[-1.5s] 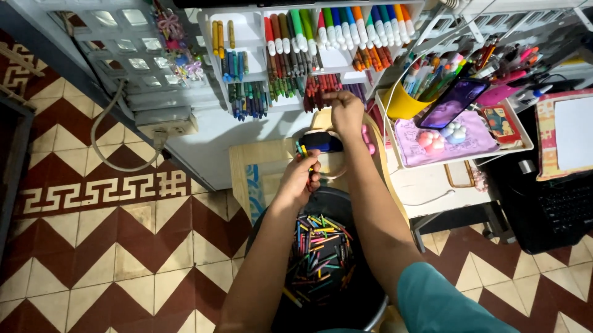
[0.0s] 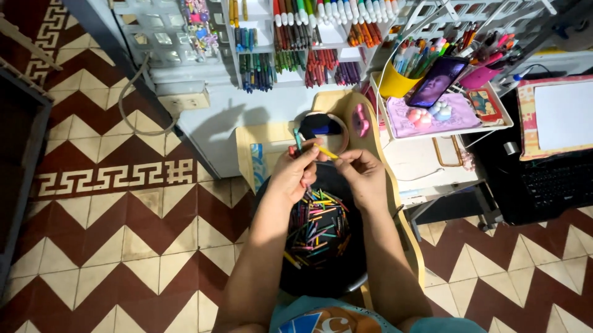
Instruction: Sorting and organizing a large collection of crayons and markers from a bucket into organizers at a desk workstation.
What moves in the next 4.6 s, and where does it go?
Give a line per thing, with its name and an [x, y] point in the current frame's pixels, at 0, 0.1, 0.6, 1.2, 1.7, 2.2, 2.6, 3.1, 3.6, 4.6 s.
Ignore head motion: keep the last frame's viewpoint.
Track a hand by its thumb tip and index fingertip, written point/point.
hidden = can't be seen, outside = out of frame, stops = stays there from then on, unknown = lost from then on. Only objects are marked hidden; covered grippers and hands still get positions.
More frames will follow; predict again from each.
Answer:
yellow crayon: [327, 153] [323, 151] [307, 141] [259, 44] [246, 6] [250, 6] [245, 12] stops
mauve pink crayon: [308, 191] [308, 192] [288, 179] [265, 119] [267, 107] [268, 114] [269, 115] [268, 116] [260, 110] [334, 152]
teal crayon: [298, 142] [299, 142] [279, 129] [243, 109] [240, 93] [237, 98] [241, 97] [243, 99] [231, 97] [328, 154]
red-orange crayon: hidden hidden [273, 141] [254, 114] [241, 97] [241, 103] [244, 102] [244, 105] [229, 103] [324, 161]
left hand: [314, 149]/[319, 142] [314, 149]/[319, 146] [295, 136]/[302, 134] [248, 104]/[249, 100] [249, 88]/[251, 85] [256, 101]/[251, 93] [258, 102]/[254, 92] [260, 107]/[256, 94] [249, 102]/[245, 89] [338, 168]/[350, 159]
right hand: [339, 162]/[341, 160] [335, 163]/[337, 159] [312, 156]/[313, 143] [263, 54]/[264, 45] [243, 10]/outside [254, 17]/outside [261, 11]/outside [255, 8]/[247, 10] [265, 78]/[261, 76] [345, 178]/[343, 172]

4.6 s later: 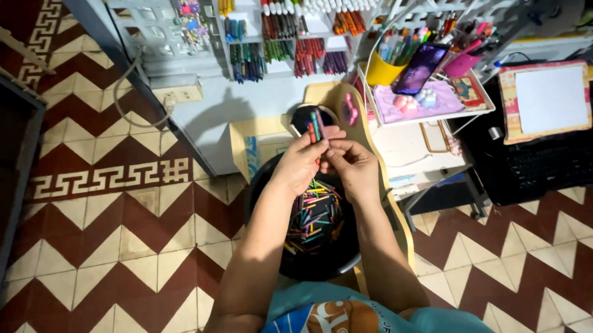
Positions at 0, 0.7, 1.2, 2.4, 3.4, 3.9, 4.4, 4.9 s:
mauve pink crayon: [321, 126] [339, 139] [336, 140] [337, 112] [323, 64] hidden hidden hidden
teal crayon: [315, 128] [331, 138] [329, 136] [317, 120] [306, 100] [311, 100] [321, 114] [308, 115]
red-orange crayon: [311, 134] [327, 144] [324, 141] [312, 122] [305, 103] [307, 99] [317, 108] [302, 123]
left hand: [325, 140]/[336, 131] [341, 149]/[353, 142] [336, 144]/[346, 142] [320, 125]/[324, 125] [318, 105]/[314, 100] [321, 106]/[318, 100] [322, 117]/[327, 113] [308, 128]/[310, 127]
right hand: [332, 150]/[330, 145] [345, 164]/[345, 155] [342, 163]/[342, 152] [342, 131]/[339, 128] [325, 73]/[328, 69] [328, 73]/[328, 69] [323, 93]/[320, 92] [312, 105]/[309, 105]

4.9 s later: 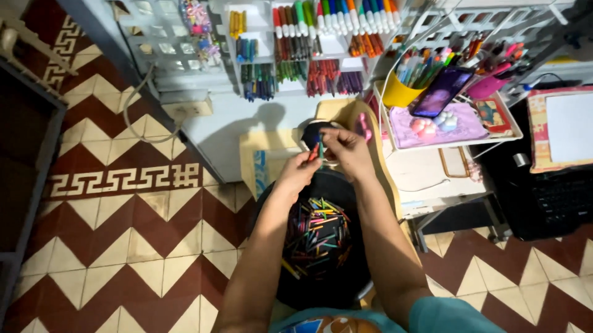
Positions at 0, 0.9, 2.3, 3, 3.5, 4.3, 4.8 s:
teal crayon: [321, 148] [302, 98] hidden hidden hidden hidden hidden
red-orange crayon: [313, 154] [290, 121] [311, 120] [347, 92] [364, 85] [354, 80] [340, 111]
left hand: [320, 160]/[321, 159] [295, 128]/[299, 120] [317, 122]/[316, 117] [344, 129]/[343, 117] [348, 126]/[350, 115] [350, 119]/[349, 110] [337, 129]/[338, 120]
right hand: [325, 139]/[322, 137] [309, 110]/[308, 107] [320, 139]/[320, 128] [352, 104]/[356, 101] [367, 90]/[370, 91] [366, 92]/[368, 92] [362, 127]/[363, 123]

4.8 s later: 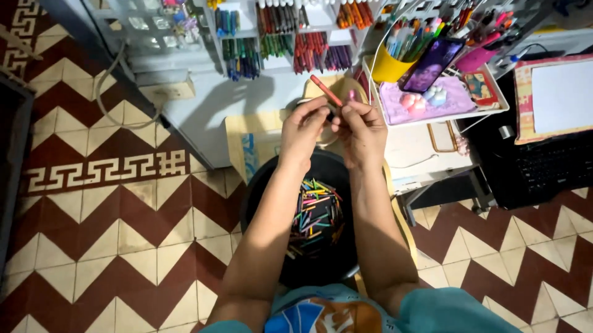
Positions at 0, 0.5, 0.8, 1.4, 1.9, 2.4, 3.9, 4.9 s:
red-orange crayon: [326, 91] [330, 118] [341, 132] [352, 161] [369, 129] [389, 55] hidden hidden
black plastic bucket: [308, 218] [308, 218] [308, 218] [308, 218] [308, 218] [308, 218] [308, 218] [318, 205]
left hand: [324, 110]/[325, 101] [338, 138]/[341, 125] [344, 153]/[346, 145] [338, 165]/[346, 155] [355, 146]/[343, 116] [378, 102]/[371, 79] [337, 168]/[337, 161] [306, 260]/[306, 255]
right hand: [349, 108]/[350, 103] [346, 144]/[343, 136] [349, 156]/[345, 152] [374, 164]/[370, 157] [384, 149]/[383, 143] [398, 71]/[398, 68] [342, 150]/[340, 154] [319, 259]/[321, 256]

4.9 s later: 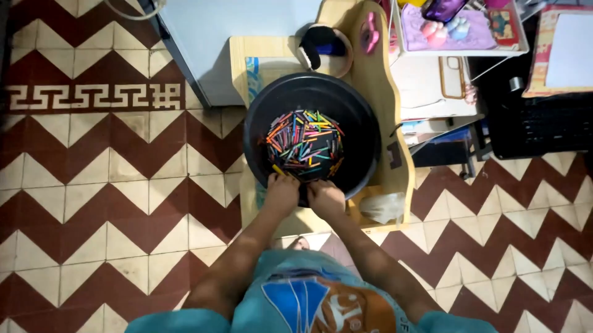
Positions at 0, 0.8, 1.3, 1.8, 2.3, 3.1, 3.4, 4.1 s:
black plastic bucket: [312, 139] [311, 139] [307, 136] [302, 128] [300, 131] [311, 145] [319, 154] [319, 154]
bunch of assorted crayons: hidden hidden hidden hidden [276, 144] [329, 130] [331, 124] [336, 121]
left hand: [296, 192]/[296, 188] [300, 189]/[297, 185] [296, 174]/[293, 174] [292, 169]/[289, 168] [291, 171]/[287, 171] [296, 176]/[293, 175] [325, 130]/[324, 115] [342, 107]/[345, 103]
right hand: [309, 190]/[311, 189] [308, 188]/[312, 188] [315, 140]/[320, 126] [294, 117]/[313, 108] [281, 153]/[287, 138] [324, 133]/[324, 126] [327, 132]/[329, 122] [355, 115]/[344, 109]

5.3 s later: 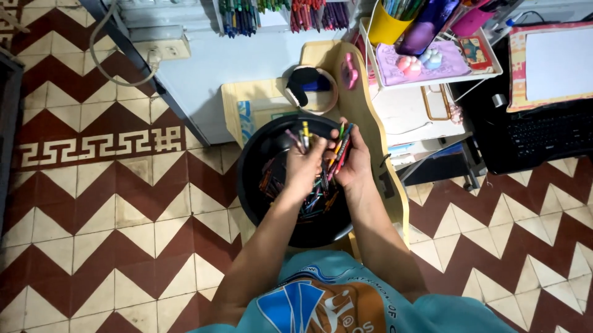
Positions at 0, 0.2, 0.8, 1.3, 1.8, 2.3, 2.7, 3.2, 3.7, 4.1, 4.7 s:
bunch of assorted crayons: [324, 148] [327, 144] [333, 140] [328, 136] [335, 137] [337, 131] [342, 131] [331, 131] [310, 127] [324, 139] [331, 152]
left hand: [322, 139]/[320, 145] [343, 151]/[328, 146] [353, 151]/[321, 131] [348, 143]/[321, 130] [356, 143]/[327, 128] [354, 140]/[345, 116] [352, 146]/[344, 125] [346, 136]/[338, 116] [330, 127]/[319, 106] [336, 138]/[331, 113] [337, 141]/[339, 113]
right hand: [357, 126]/[342, 119] [356, 124]/[343, 117] [365, 123]/[344, 107] [355, 126]/[351, 117] [365, 122]/[360, 118] [360, 116]/[357, 113] [367, 112]/[366, 107] [397, 95]/[392, 89] [360, 120]/[350, 117] [361, 127]/[356, 122] [348, 155]/[342, 144]

